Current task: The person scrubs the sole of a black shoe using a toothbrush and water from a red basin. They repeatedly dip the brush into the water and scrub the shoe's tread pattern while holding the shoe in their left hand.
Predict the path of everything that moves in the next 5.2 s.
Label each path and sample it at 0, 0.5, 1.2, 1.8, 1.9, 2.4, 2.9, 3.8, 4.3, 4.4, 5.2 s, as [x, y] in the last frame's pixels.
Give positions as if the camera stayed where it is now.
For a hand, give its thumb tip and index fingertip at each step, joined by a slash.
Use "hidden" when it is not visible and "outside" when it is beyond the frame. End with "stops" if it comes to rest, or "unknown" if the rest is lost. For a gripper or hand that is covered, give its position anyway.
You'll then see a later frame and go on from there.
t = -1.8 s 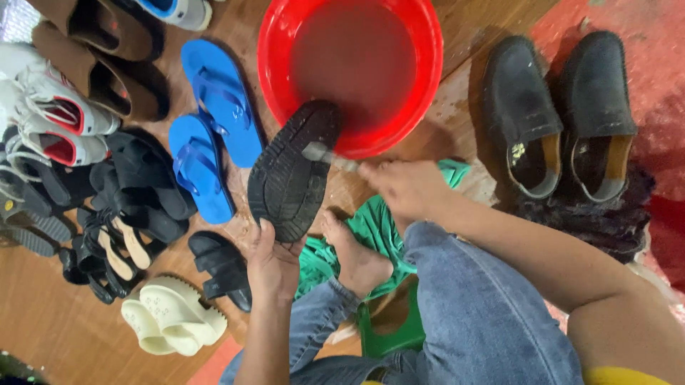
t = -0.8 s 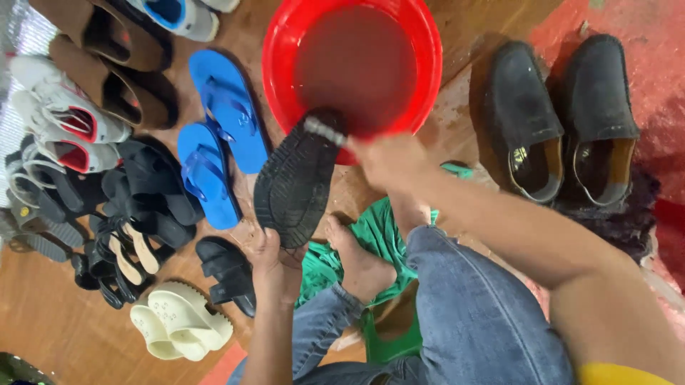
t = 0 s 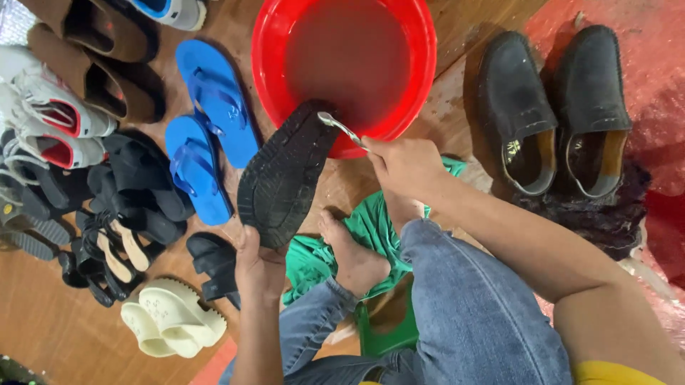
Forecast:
black slide sandal: [285, 174] [290, 202] [274, 154] [267, 151] [264, 148] [281, 132] [319, 138] [303, 169] [303, 177] stops
white toothbrush: [355, 137] [306, 108] [354, 40] [321, 84] [324, 86] [338, 110] [362, 120] [367, 97] [345, 146] [334, 153] [322, 156]
left hand: [245, 223]/[254, 206] [214, 229]/[222, 202] [220, 169]/[221, 149] [186, 152]/[201, 128] [178, 148]/[197, 123] [130, 80]/[165, 67] [332, 218]/[331, 207] [270, 231]/[274, 219] [271, 238]/[276, 228] [269, 242]/[272, 234] [267, 233]/[267, 218]
right hand: [371, 156]/[368, 148] [337, 147]/[329, 127] [361, 99]/[355, 78] [346, 131]/[338, 116] [346, 137]/[340, 120] [348, 164]/[337, 163] [335, 159]/[354, 168] [393, 123]/[382, 105] [368, 161]/[347, 147] [362, 166]/[347, 153] [347, 173]/[334, 162]

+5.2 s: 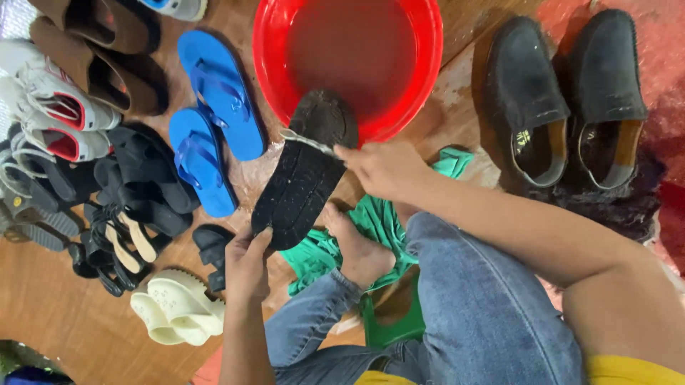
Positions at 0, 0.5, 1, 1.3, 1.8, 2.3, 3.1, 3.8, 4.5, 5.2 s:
white toothbrush: [325, 149] [341, 128] [346, 133] [340, 142] [351, 117] [335, 133] [389, 53] [341, 131] [340, 121] [353, 111]
right hand: [350, 166]/[337, 155] [364, 144]/[352, 130] [370, 154]/[355, 137] [365, 160]/[353, 146] [372, 137]/[360, 125] [355, 152]/[344, 140] [413, 77]/[407, 71] [361, 152]/[350, 141] [360, 141]/[348, 130] [374, 129]/[366, 124]

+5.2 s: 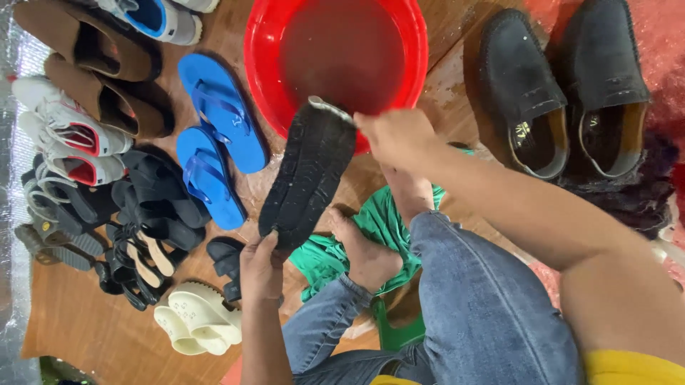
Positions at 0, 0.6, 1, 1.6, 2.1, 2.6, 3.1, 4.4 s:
black slide sandal: [308, 174] [312, 173] [322, 171] [316, 168] [299, 168] [310, 165] stops
white toothbrush: [346, 117] [348, 173] [370, 176] [374, 136] [359, 101] [378, 130] [362, 178] [358, 134]
left hand: [276, 231]/[279, 221] [279, 232]/[282, 223] [303, 235]/[301, 222] [293, 233]/[294, 225] [276, 238]/[286, 229] [287, 232]/[293, 224] stops
right hand: [368, 132]/[361, 128] [381, 181]/[361, 173] [411, 187]/[383, 175] [409, 155]/[417, 160] [388, 125]/[392, 130] [409, 151]/[405, 149] [399, 180]/[376, 173] [385, 152]/[366, 133]

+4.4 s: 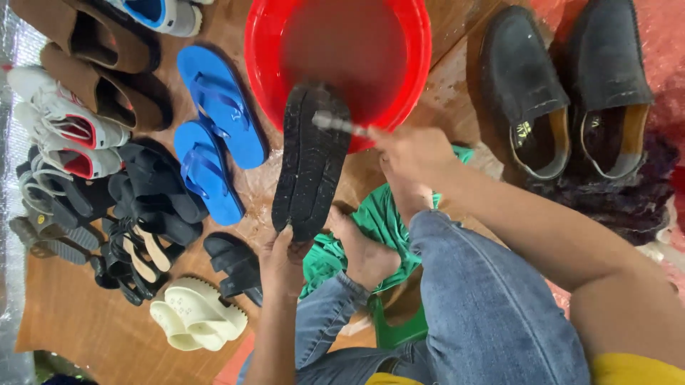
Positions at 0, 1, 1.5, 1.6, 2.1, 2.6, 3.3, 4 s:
white toothbrush: [359, 130] [378, 66] [340, 129] [349, 115] [355, 140] [359, 149] [382, 158] [352, 155]
left hand: [289, 226]/[290, 218] [281, 239]/[285, 224] [284, 234]/[288, 215] [281, 231]/[284, 217] [283, 232]/[285, 218] [283, 232]/[285, 222] [297, 234]/[294, 223] [293, 233]/[288, 215]
right hand: [385, 149]/[367, 130] [403, 85]/[393, 66] [375, 148]/[356, 130] [382, 135]/[364, 121] [387, 157]/[362, 137] [392, 166]/[375, 151] [404, 149]/[384, 145] [361, 146]/[365, 136]

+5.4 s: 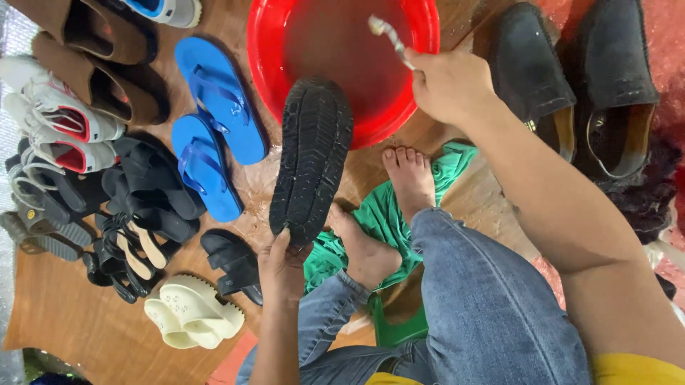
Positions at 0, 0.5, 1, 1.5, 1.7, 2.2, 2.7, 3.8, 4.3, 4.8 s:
black slide sandal: [310, 160] [312, 164] [314, 162] [317, 161] [323, 154] [327, 137] [332, 128] [339, 123] [335, 135] [333, 145]
white toothbrush: [397, 44] [331, 103] [337, 107] [336, 109] [390, 87] [453, 97] [591, 111] [565, 178] [452, 116] [391, 48]
left hand: [285, 232]/[289, 222] [294, 233]/[291, 221] [293, 229]/[290, 218] [300, 228]/[296, 218] [305, 225]/[300, 213] [319, 191]/[317, 183] [326, 172]/[315, 164] [331, 163]/[333, 159] [321, 188]/[327, 181] [320, 206]/[322, 198]
right hand: [421, 69]/[406, 52] [354, 117]/[342, 113] [359, 124]/[346, 114] [361, 132]/[345, 113] [395, 118]/[399, 87] [452, 137]/[449, 134] [567, 169]/[562, 153] [545, 225]/[536, 210] [457, 162]/[463, 145] [395, 73]/[399, 56]

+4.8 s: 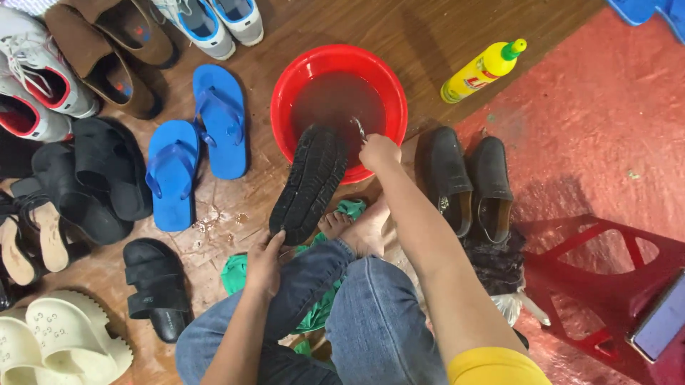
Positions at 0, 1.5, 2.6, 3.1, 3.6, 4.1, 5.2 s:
black slide sandal: [308, 184] [289, 199] [289, 198] [286, 205] [289, 199] [291, 197] [287, 192]
white toothbrush: [362, 132] [332, 184] [326, 190] [317, 176] [328, 175] [322, 176] [348, 187]
left hand: [283, 232]/[284, 227] [253, 230]/[253, 229] [254, 227]/[254, 228] [256, 230]/[256, 230] [258, 223]/[258, 222] [260, 227]/[259, 226] [250, 216]/[256, 221]
right hand: [362, 149]/[365, 140] [352, 209]/[345, 195] [347, 212]/[337, 198] [335, 197]/[324, 191] [345, 199]/[335, 185] [342, 196]/[332, 184] [355, 209]/[349, 199]

